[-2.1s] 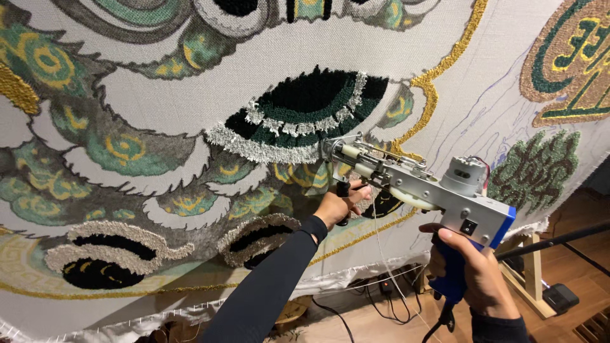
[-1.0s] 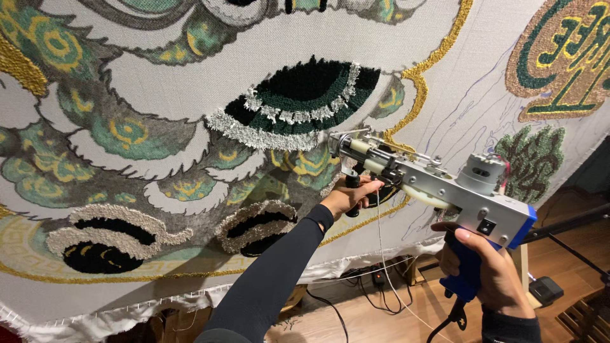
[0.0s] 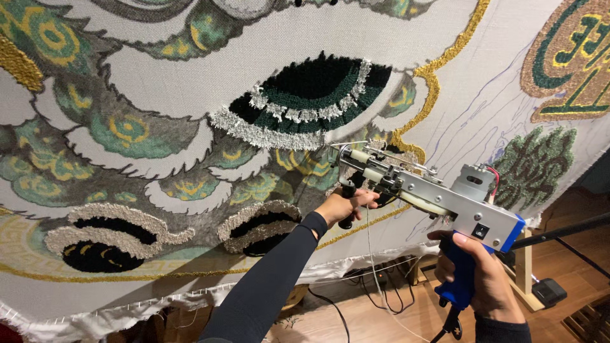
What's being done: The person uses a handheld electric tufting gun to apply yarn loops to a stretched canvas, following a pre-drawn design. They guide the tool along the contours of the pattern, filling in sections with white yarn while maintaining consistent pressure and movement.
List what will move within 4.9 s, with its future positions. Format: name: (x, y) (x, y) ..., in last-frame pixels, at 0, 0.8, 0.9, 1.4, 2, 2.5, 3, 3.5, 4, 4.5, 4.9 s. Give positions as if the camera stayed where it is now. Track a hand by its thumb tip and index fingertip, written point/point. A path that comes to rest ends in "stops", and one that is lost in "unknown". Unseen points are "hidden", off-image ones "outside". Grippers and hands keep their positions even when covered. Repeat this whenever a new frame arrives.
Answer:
silver and blue tufting gun: (442, 198) (433, 195) (432, 194) (422, 187) (395, 175) (401, 169) (408, 170) (443, 179) (447, 191) (438, 191) (428, 186)
white yarn strand: (371, 252) (369, 251) (369, 251) (368, 247) (369, 238) (367, 229) (378, 233) (372, 239) (373, 249) (369, 249) (365, 247)
left hand: (371, 195)/(377, 196) (367, 199)/(365, 199) (367, 199)/(365, 199) (362, 194)/(361, 195) (342, 171)/(345, 170) (342, 160)/(341, 165) (346, 160)/(347, 156) (374, 176)/(379, 177) (378, 186)/(382, 185) (373, 191)/(375, 193) (367, 185)/(370, 184)
right hand: (458, 237)/(439, 242) (448, 230)/(423, 234) (447, 230)/(422, 234) (434, 223)/(425, 232) (395, 209)/(395, 215) (398, 200)/(396, 210) (408, 203)/(402, 210) (459, 218)/(454, 235) (464, 229)/(459, 247) (455, 228)/(451, 250) (442, 222)/(427, 225)

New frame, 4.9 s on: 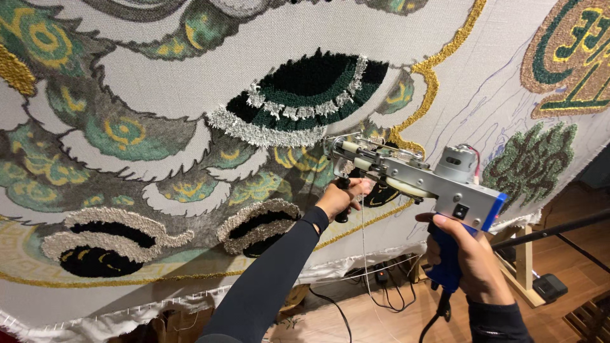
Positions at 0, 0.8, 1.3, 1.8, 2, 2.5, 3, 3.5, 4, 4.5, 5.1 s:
silver and blue tufting gun: (426, 184) (398, 171) (405, 166) (406, 168) (411, 172) (449, 182) (450, 192) (442, 190) (443, 192) (442, 193) (436, 190)
white yarn strand: (364, 246) (379, 227) (383, 220) (389, 195) (387, 209) (393, 237) (394, 245) (384, 247) stops
left hand: (365, 184)/(369, 183) (343, 165)/(343, 164) (346, 158)/(348, 158) (347, 158)/(348, 161) (351, 160)/(350, 155) (375, 174)/(383, 174) (379, 186)/(383, 191) (377, 190)/(379, 192) (377, 195)/(378, 193) (377, 195)/(378, 193) (374, 191)/(375, 189)
right hand: (440, 220)/(426, 222) (398, 204)/(398, 212) (406, 198)/(402, 208) (408, 203)/(406, 208) (413, 206)/(411, 212) (467, 219)/(450, 224) (466, 228)/(453, 241) (459, 228)/(450, 242) (460, 228)/(455, 251) (460, 230)/(444, 239) (452, 223)/(434, 231)

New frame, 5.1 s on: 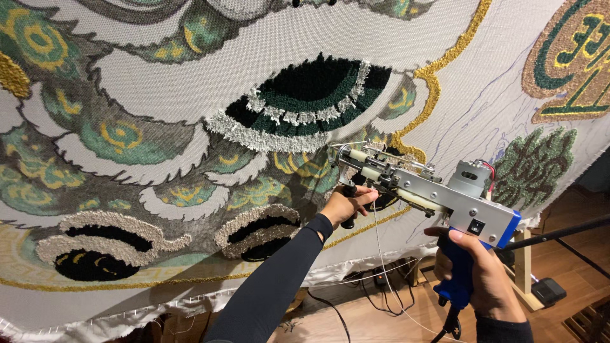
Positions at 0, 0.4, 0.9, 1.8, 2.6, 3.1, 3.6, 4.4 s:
silver and blue tufting gun: (437, 195) (436, 195) (403, 183) (403, 173) (410, 172) (413, 174) (440, 191) (440, 209)
white yarn strand: (380, 252) (381, 253) (378, 239) (376, 207) (377, 203) (373, 214) (372, 244) (371, 254)
left hand: (374, 195)/(375, 194) (373, 195)/(374, 193) (351, 179)/(353, 178) (346, 164)/(347, 161) (348, 162)/(350, 160) (351, 163)/(350, 158) (372, 180)/(373, 182) (372, 197)/(373, 200)
right hand: (454, 231)/(436, 238) (452, 229)/(441, 244) (408, 221)/(411, 225) (404, 206)/(397, 217) (412, 206)/(404, 216) (417, 210)/(405, 216) (457, 236)/(436, 238) (456, 252)/(428, 248)

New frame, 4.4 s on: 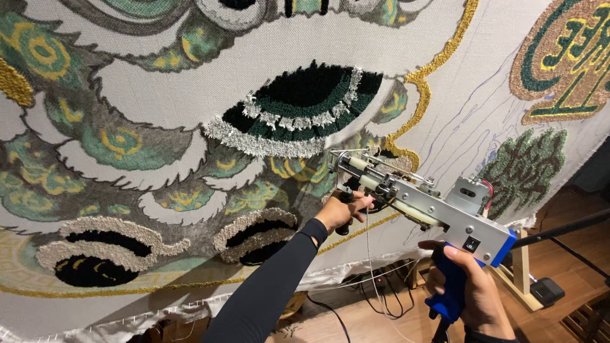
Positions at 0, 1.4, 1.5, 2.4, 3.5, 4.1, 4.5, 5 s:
silver and blue tufting gun: (435, 209) (396, 179) (397, 179) (412, 177) (458, 193) (476, 197) (418, 194) (313, 194)
white yarn strand: (369, 255) (361, 240) (365, 240) (384, 223) (431, 242) (407, 254) (400, 269) (327, 267)
left hand: (369, 199)/(370, 202) (346, 175)/(349, 176) (348, 173)/(348, 176) (357, 172)/(349, 163) (386, 183)/(380, 171) (397, 191)/(395, 191) (349, 208)/(339, 209) (269, 222)/(264, 224)
right hand: (450, 250)/(424, 247) (398, 213)/(394, 223) (399, 211)/(394, 222) (419, 214)/(410, 221) (479, 235)/(446, 228) (503, 243)/(480, 261) (457, 225)/(422, 227) (362, 202)/(343, 220)

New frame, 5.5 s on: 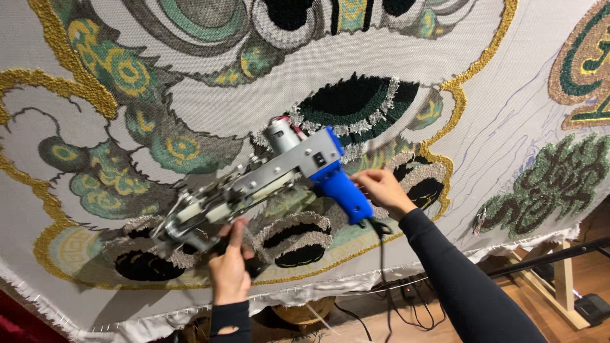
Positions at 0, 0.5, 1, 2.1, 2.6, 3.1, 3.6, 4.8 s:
silver and blue tufting gun: (269, 181) (280, 228) (322, 226) (348, 225) (357, 236) (410, 197) (443, 195) (471, 201)
white yarn strand: (310, 307) (259, 275) (310, 276) (540, 98) (389, 290) (364, 272) (371, 278) (380, 285)
left hand: (235, 228)/(240, 223) (243, 263)/(243, 259) (284, 254)/(283, 251) (300, 251)/(303, 252) (304, 260)/(302, 261) (353, 228)/(351, 230) (380, 219)/(376, 228) (396, 212)/(394, 217)
right hand: (358, 172)/(349, 178) (362, 149)/(353, 150) (347, 280)/(332, 249) (586, 23)/(535, 25) (443, 191)/(435, 178) (463, 222)/(447, 237) (496, 226)/(473, 236) (511, 238)/(485, 247)

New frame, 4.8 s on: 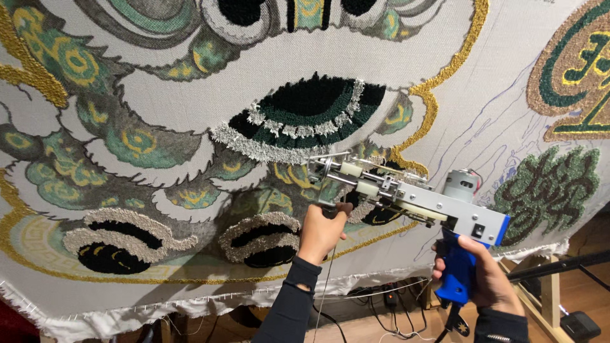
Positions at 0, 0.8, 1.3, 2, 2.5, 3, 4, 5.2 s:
silver and blue tufting gun: (424, 200) (455, 208) (443, 205) (437, 203) (412, 192) (387, 192) (393, 182) (408, 179)
white yarn strand: (326, 281) (347, 270) (345, 271) (343, 268) (331, 258) (325, 252) (323, 242) (322, 243)
left hand: (347, 209)/(347, 214) (374, 204)/(369, 212) (369, 205)/(363, 214) (366, 201)/(358, 211) (349, 188)/(338, 199) (312, 185)/(307, 185) (312, 176)/(305, 176) (345, 176)/(338, 174)
right hand: (464, 239)/(440, 247) (476, 243)/(458, 249) (459, 240)/(454, 248) (453, 237)/(441, 244) (417, 221)/(419, 226) (385, 220)/(387, 224) (390, 212)/(390, 221) (410, 210)/(406, 220)

